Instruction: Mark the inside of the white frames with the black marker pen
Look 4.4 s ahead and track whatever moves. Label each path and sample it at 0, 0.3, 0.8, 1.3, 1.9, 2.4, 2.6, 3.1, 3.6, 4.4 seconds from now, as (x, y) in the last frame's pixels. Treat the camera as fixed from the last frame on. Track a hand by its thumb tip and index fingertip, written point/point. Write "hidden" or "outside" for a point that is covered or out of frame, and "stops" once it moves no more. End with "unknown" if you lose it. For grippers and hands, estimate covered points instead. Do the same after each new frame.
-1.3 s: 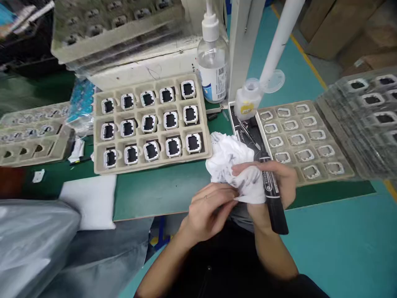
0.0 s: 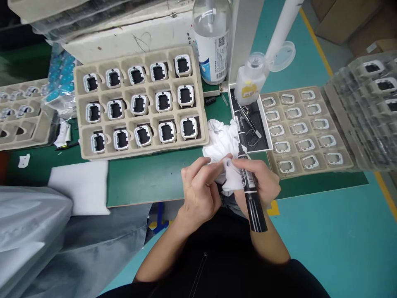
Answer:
black marker pen: (251, 189) (249, 193) (244, 197) (247, 175) (256, 189) (248, 186) (248, 189) (249, 204) (233, 195) (231, 193)
white cloth: (223, 153) (224, 153) (224, 153) (224, 152) (232, 158) (229, 152) (229, 145) stops
white square frame: (182, 65) (182, 65) (182, 65) (182, 65) (185, 68) (166, 57) (152, 131) (194, 165) stops
left hand: (202, 177)/(219, 166) (204, 178)/(220, 170) (204, 178)/(219, 176) (211, 181)/(212, 179) (179, 72)/(177, 62) (187, 61)/(162, 45) (184, 137)/(166, 124) (211, 179)/(198, 157) (205, 172)/(195, 159) (199, 172)/(196, 162)
right hand: (229, 167)/(229, 165) (231, 168)/(228, 166) (229, 168)/(226, 166) (241, 166)/(236, 148) (248, 176)/(256, 170) (230, 172)/(245, 162) unknown

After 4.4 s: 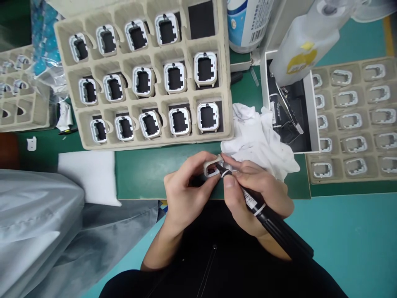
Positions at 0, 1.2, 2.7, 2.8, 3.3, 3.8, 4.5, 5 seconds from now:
left hand: (216, 171)/(214, 161) (216, 172)/(215, 161) (220, 177)/(218, 158) (222, 181)/(220, 155) (228, 184)/(219, 154) (224, 181)/(217, 151) (219, 177)/(220, 155) (219, 174)/(219, 159)
right hand: (221, 176)/(228, 186) (198, 189)/(218, 182) (198, 185)/(213, 190) (215, 178)/(222, 193) (195, 196)/(212, 179) (219, 185)/(229, 177) (222, 174)/(230, 181) (202, 182)/(219, 179)

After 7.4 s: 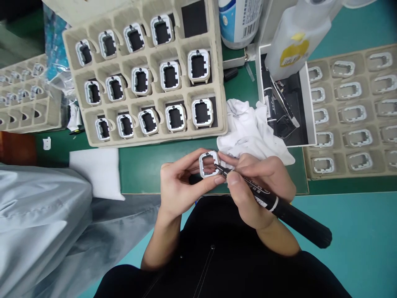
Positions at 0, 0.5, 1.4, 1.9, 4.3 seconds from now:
left hand: (230, 182)/(220, 151) (224, 177)/(218, 144) (217, 172)/(215, 150) (220, 176)/(220, 146) unknown
right hand: (204, 187)/(232, 172) (214, 178)/(238, 171) (220, 176)/(230, 180) (221, 176)/(234, 177) (243, 170)/(250, 178)

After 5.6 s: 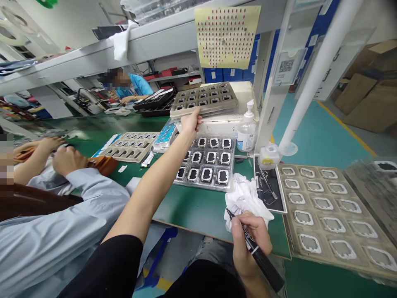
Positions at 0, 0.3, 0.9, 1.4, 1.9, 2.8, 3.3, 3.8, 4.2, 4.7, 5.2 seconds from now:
black marker pen: (255, 250) (258, 250) (262, 255) (259, 252) (254, 249) (252, 250) (252, 251) (247, 243) stops
white square frame: (181, 173) (181, 173) (165, 170) (175, 171) (187, 172) (216, 208) (210, 209) (210, 212) (216, 213) stops
left hand: (199, 106)/(200, 117) (181, 146)/(179, 149) (168, 171)/(170, 166) (185, 179)/(190, 167) (184, 180)/(190, 162) (226, 224)/(219, 199) (207, 218)/(213, 203) (211, 224)/(214, 201) (222, 226)/(217, 205) (220, 222)/(216, 205) (219, 219)/(215, 205)
right hand: (234, 216)/(237, 222) (233, 217)/(237, 221) (234, 219)/(244, 222) (234, 224)/(239, 227) (220, 219)/(239, 216) (223, 225)/(228, 228) (225, 227)/(230, 228) (215, 216)/(226, 216) (213, 220)/(222, 221) (213, 215)/(221, 217) (219, 215)/(224, 219)

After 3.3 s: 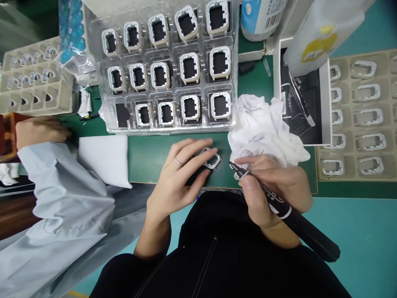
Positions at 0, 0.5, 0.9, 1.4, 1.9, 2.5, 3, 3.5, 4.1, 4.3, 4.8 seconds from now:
black marker pen: (284, 211) (283, 210) (277, 208) (274, 205) (273, 204) (266, 211) (266, 212) (266, 210) (264, 207) (265, 207) (278, 204)
white square frame: (212, 160) (212, 162) (221, 163) stops
left hand: (209, 169)/(215, 152) (216, 173)/(215, 147) (231, 174)/(222, 155) (227, 170)/(220, 155) (226, 168)/(219, 155) (218, 170)/(221, 154) (223, 169)/(222, 154) (223, 168)/(221, 156) (228, 171)/(222, 155) (231, 173)/(221, 154) (235, 180)/(226, 154)
right hand: (237, 179)/(248, 186) (222, 173)/(241, 172) (220, 177)/(235, 180) (219, 169)/(232, 172) (228, 167)/(237, 175) (223, 168)/(232, 180) (213, 173)/(218, 176) (214, 168)/(218, 176) (197, 191)/(215, 180) (196, 192)/(215, 179) (193, 195)/(214, 180)

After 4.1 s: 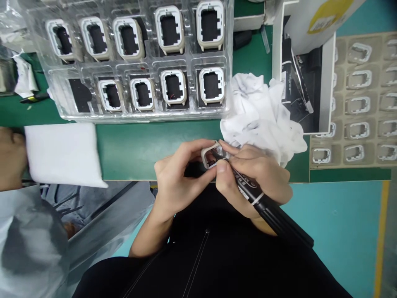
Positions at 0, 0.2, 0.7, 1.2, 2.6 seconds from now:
black marker pen: (263, 203) (265, 204) (279, 200) (273, 197) (271, 196)
left hand: (221, 163)/(214, 146) (224, 166)/(214, 144) (229, 173)/(219, 145) (223, 165)/(218, 143) (222, 165)/(224, 136)
right hand: (187, 188)/(207, 175) (185, 190)/(208, 175) (182, 193)/(206, 176) (226, 162)/(237, 171) (215, 169)/(231, 169)

